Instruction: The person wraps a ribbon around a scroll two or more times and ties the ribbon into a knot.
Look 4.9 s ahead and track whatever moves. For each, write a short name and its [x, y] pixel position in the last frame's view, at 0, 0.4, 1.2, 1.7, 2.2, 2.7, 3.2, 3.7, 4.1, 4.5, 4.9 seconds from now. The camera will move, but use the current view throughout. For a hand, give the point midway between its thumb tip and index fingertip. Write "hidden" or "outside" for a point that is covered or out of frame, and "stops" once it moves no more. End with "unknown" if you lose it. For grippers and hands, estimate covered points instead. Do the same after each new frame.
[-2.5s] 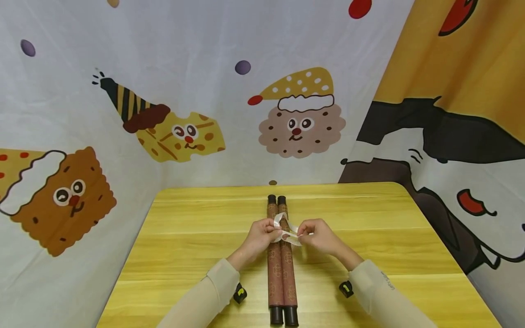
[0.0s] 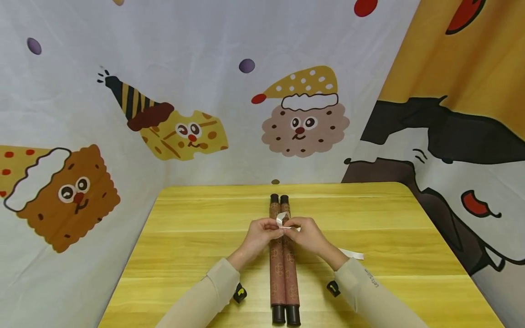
left hand: [285, 229] [285, 233] [284, 232] [284, 233] [284, 234] [281, 241] [286, 234] [287, 233] [283, 235] [276, 235] [268, 241]
right hand: [284, 231] [285, 227] [285, 227] [285, 229] [286, 230] [286, 229] [285, 226] [286, 226] [288, 228] [290, 233] [299, 234]

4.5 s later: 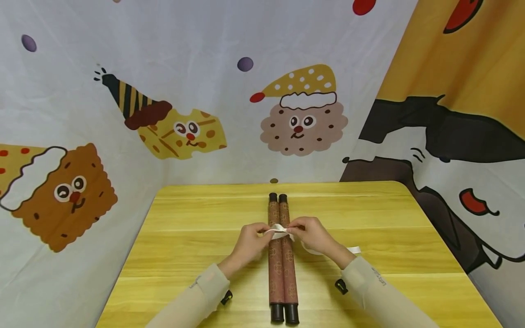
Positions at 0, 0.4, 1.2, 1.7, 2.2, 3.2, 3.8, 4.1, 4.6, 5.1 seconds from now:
left hand: [275, 234] [266, 240] [244, 239] [228, 238] [217, 238] [200, 247] [193, 249] [192, 250] [194, 250] [205, 236]
right hand: [289, 232] [297, 233] [312, 234] [321, 234] [329, 234] [350, 234] [361, 236] stops

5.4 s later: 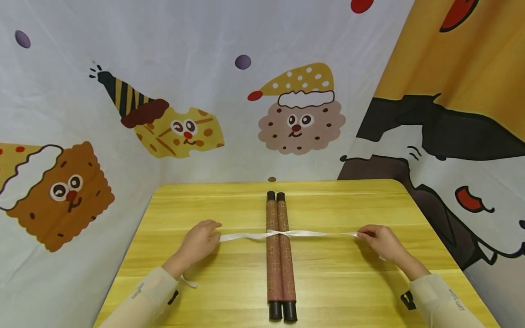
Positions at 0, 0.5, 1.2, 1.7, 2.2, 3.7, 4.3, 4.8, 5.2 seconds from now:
left hand: [222, 230] [246, 225] [257, 239] [258, 235] [262, 225] [268, 213] [268, 215] stops
right hand: [360, 235] [359, 236] [358, 236] [359, 237] [359, 238] [359, 241] [364, 237] [348, 223] [338, 214]

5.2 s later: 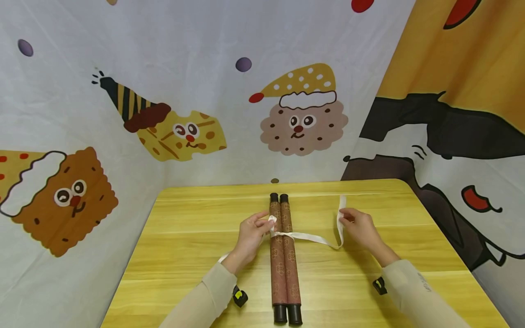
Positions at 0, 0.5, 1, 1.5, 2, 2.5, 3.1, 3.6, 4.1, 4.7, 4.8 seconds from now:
white satin ribbon: [285, 234] [284, 234] [284, 234] [282, 233] [278, 233] [280, 233] [279, 233] [278, 234] [277, 234] stops
left hand: [273, 218] [275, 222] [275, 223] [275, 223] [275, 224] [275, 224] [277, 224] [277, 225] [276, 223] [262, 218] [263, 222]
right hand: [342, 215] [324, 212] [300, 212] [278, 213] [273, 216] [281, 218] [276, 223] stops

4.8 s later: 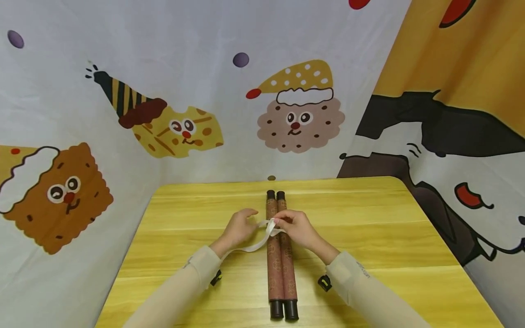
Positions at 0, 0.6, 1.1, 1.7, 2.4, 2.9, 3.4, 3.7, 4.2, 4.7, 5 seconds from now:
white satin ribbon: [272, 228] [272, 228] [271, 227] [271, 227] [271, 227] [271, 228] [273, 231] [276, 234] [281, 234] [277, 234] [278, 230]
left hand: [260, 219] [257, 228] [252, 232] [253, 232] [262, 234] [256, 235] [265, 249] [273, 256] [301, 269] [308, 265] [290, 252]

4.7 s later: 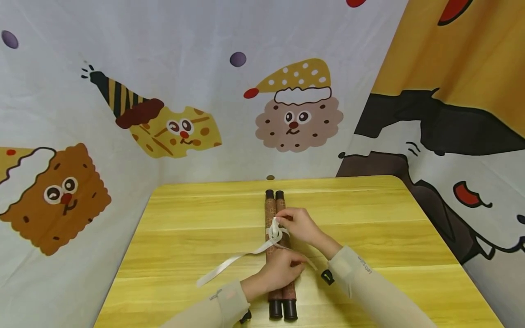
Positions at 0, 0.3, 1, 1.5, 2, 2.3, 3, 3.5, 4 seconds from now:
left hand: [307, 265] [288, 251] [280, 226] [278, 225] [275, 225] [274, 227] [269, 228] stops
right hand: [277, 220] [278, 221] [277, 222] [282, 231] [286, 250] [301, 248] [330, 241] [341, 241] [347, 239]

